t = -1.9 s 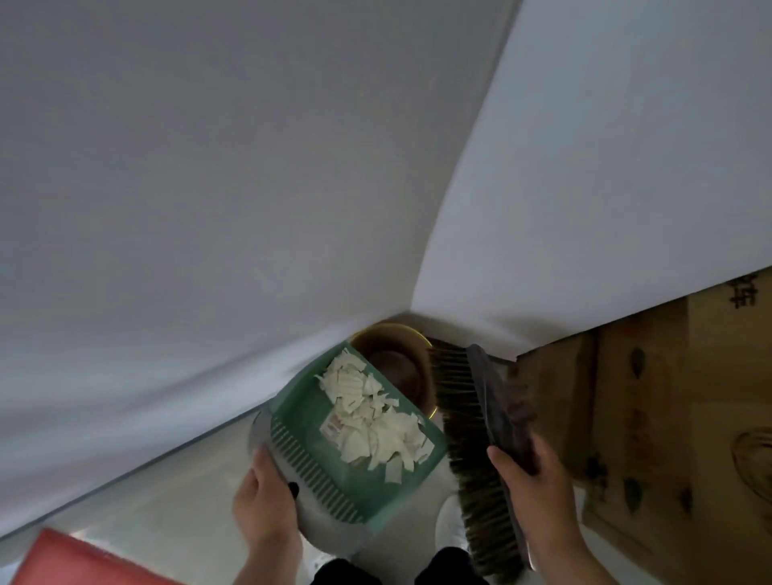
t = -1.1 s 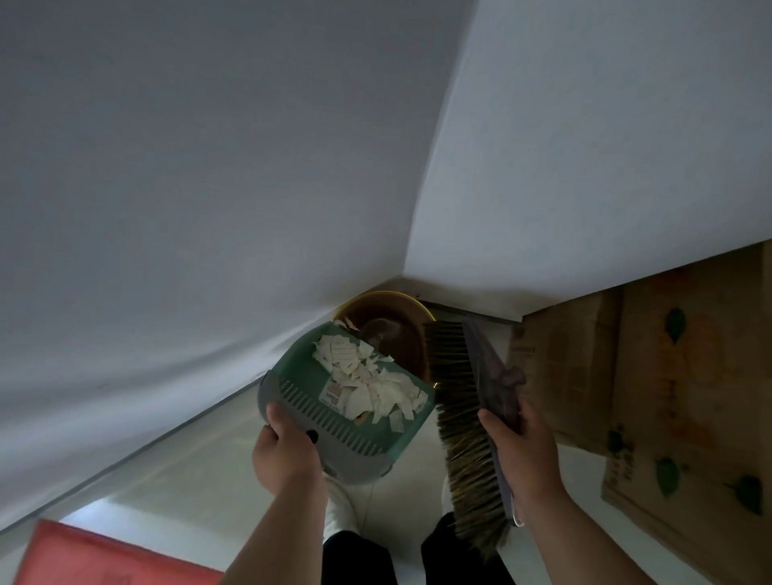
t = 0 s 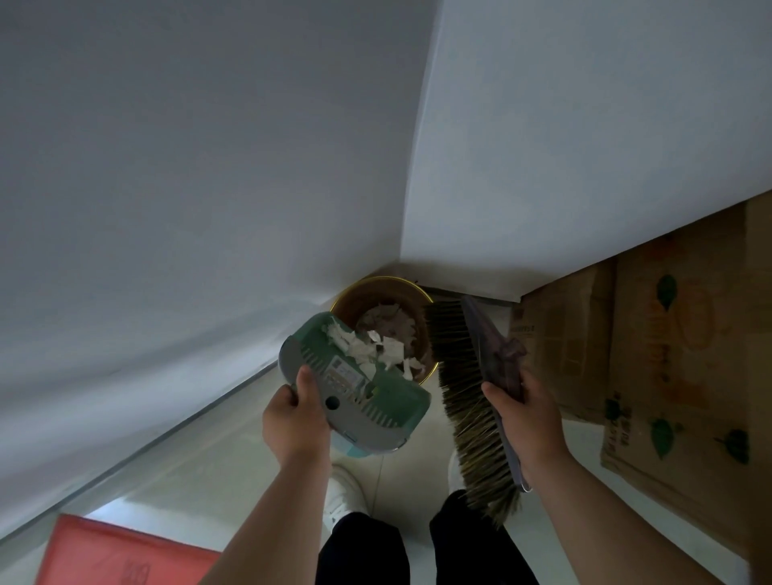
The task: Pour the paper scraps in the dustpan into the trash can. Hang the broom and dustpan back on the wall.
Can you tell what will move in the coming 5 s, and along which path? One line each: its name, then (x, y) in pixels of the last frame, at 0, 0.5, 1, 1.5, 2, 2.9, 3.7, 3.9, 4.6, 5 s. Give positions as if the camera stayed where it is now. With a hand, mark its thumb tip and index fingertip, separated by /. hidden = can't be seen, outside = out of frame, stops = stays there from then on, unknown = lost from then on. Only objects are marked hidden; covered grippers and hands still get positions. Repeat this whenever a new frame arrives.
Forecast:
green dustpan: (353, 384) (357, 374) (369, 384) (365, 384) (363, 385) outside hidden hidden hidden hidden
pile of white paper scraps: (376, 347) (392, 332) (392, 332) (392, 332) (392, 332) (392, 332) (392, 332) (392, 332) hidden hidden
left hand: (299, 368)/(314, 405) (308, 358)/(318, 394) (324, 363)/(333, 394) (318, 363)/(326, 395) (334, 394)/(327, 402) (260, 577)/outside unknown

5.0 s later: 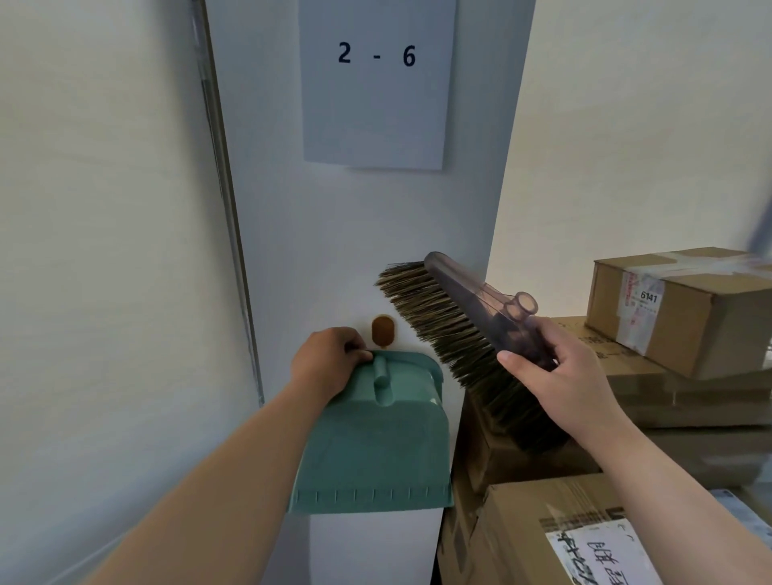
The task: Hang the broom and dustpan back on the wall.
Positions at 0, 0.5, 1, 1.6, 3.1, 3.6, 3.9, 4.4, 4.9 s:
broom head with dark bristles: (479, 341) (483, 336) (482, 339) (458, 325) (387, 321) (386, 320) (387, 321) (378, 337) (378, 337)
left hand: (366, 352)/(365, 354) (372, 351)/(363, 353) (374, 353)/(346, 354) (371, 349)/(341, 349) (348, 307)/(352, 285) (345, 318)/(344, 279) (346, 318)/(341, 277) (326, 318)/(317, 278) (210, 369)/(201, 323)
right hand: (501, 354)/(506, 331) (502, 348)/(508, 323) (502, 354)/(506, 332) (477, 332)/(481, 313) (397, 318)/(393, 282) (421, 324)/(417, 281) (422, 323)/(420, 281) (402, 316)/(402, 274) (292, 358)/(287, 316)

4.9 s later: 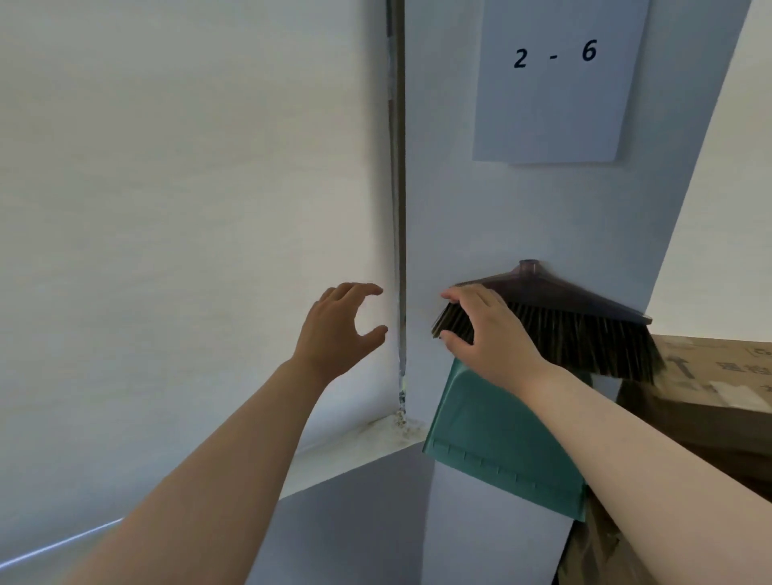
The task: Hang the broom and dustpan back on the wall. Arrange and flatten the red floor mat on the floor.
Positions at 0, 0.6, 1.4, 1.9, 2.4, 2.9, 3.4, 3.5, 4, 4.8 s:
left hand: (381, 331)/(377, 294) (179, 547)/(153, 481) unknown
right hand: (446, 332)/(444, 296) (278, 481)/(256, 424) unknown

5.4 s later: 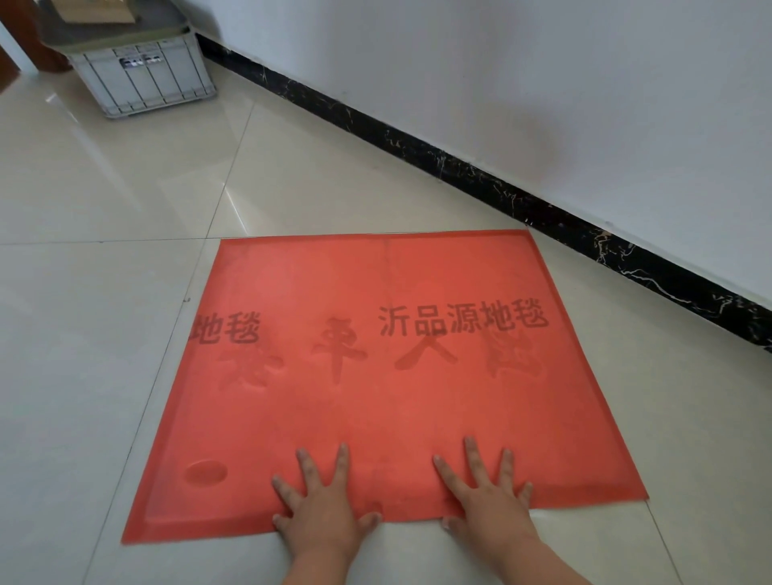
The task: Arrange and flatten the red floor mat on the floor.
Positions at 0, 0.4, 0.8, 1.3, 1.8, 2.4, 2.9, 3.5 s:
left hand: (383, 509)/(342, 438) (385, 517)/(341, 446) (382, 510)/(342, 441) (378, 501)/(339, 434) (378, 498)/(339, 431) (425, 515)/(396, 451) (576, 562)/(556, 532) (540, 571)/(517, 524)
right hand: (444, 521)/(436, 457) (446, 531)/(436, 464) (445, 524)/(434, 457) (441, 515)/(432, 451) (441, 512)/(432, 448) (443, 507)/(444, 449) (593, 511)/(603, 468) (551, 549)/(545, 502)

